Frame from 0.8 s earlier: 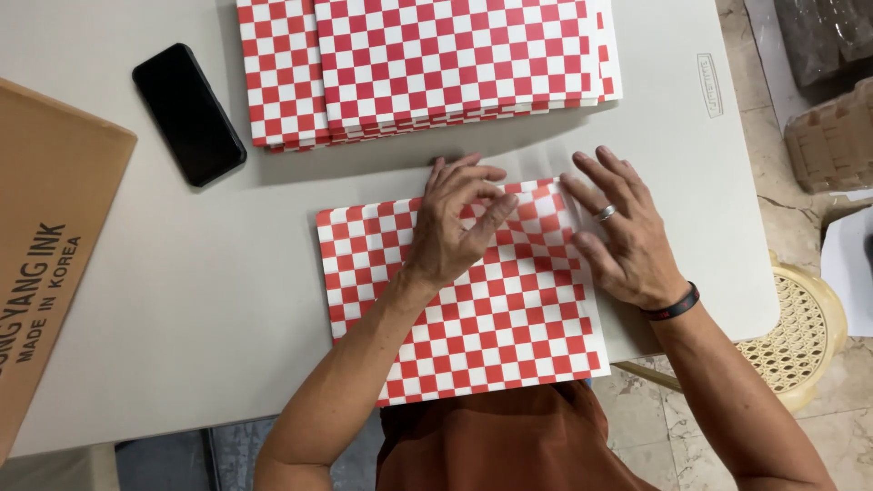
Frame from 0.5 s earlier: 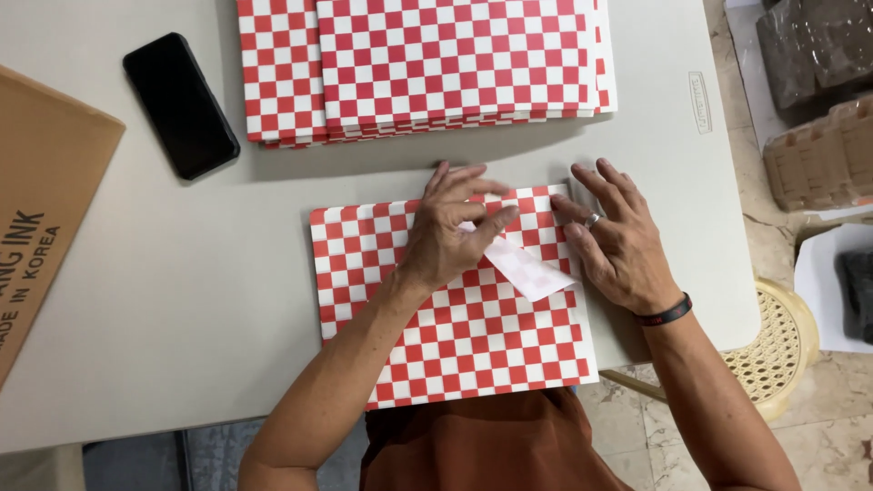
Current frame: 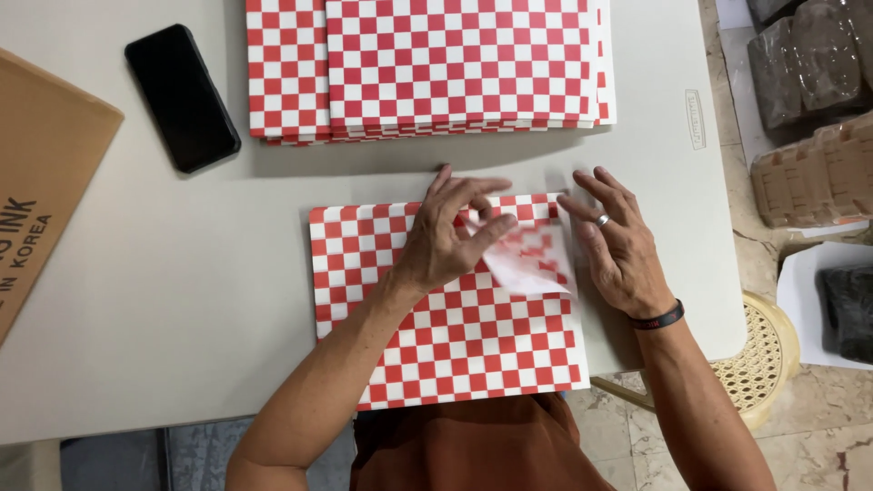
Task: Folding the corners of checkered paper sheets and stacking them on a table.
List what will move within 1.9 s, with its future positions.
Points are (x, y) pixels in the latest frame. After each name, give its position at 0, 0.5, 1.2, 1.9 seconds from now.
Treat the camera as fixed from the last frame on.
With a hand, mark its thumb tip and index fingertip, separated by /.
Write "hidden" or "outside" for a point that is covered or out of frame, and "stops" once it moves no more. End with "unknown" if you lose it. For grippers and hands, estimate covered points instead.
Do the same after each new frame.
left hand: (513, 226)/(508, 193) (509, 223)/(504, 218) (512, 216)/(493, 232) (513, 214)/(490, 228)
right hand: (588, 225)/(559, 196) (566, 233)/(544, 208) (564, 233)/(542, 206) (563, 232)/(545, 199)

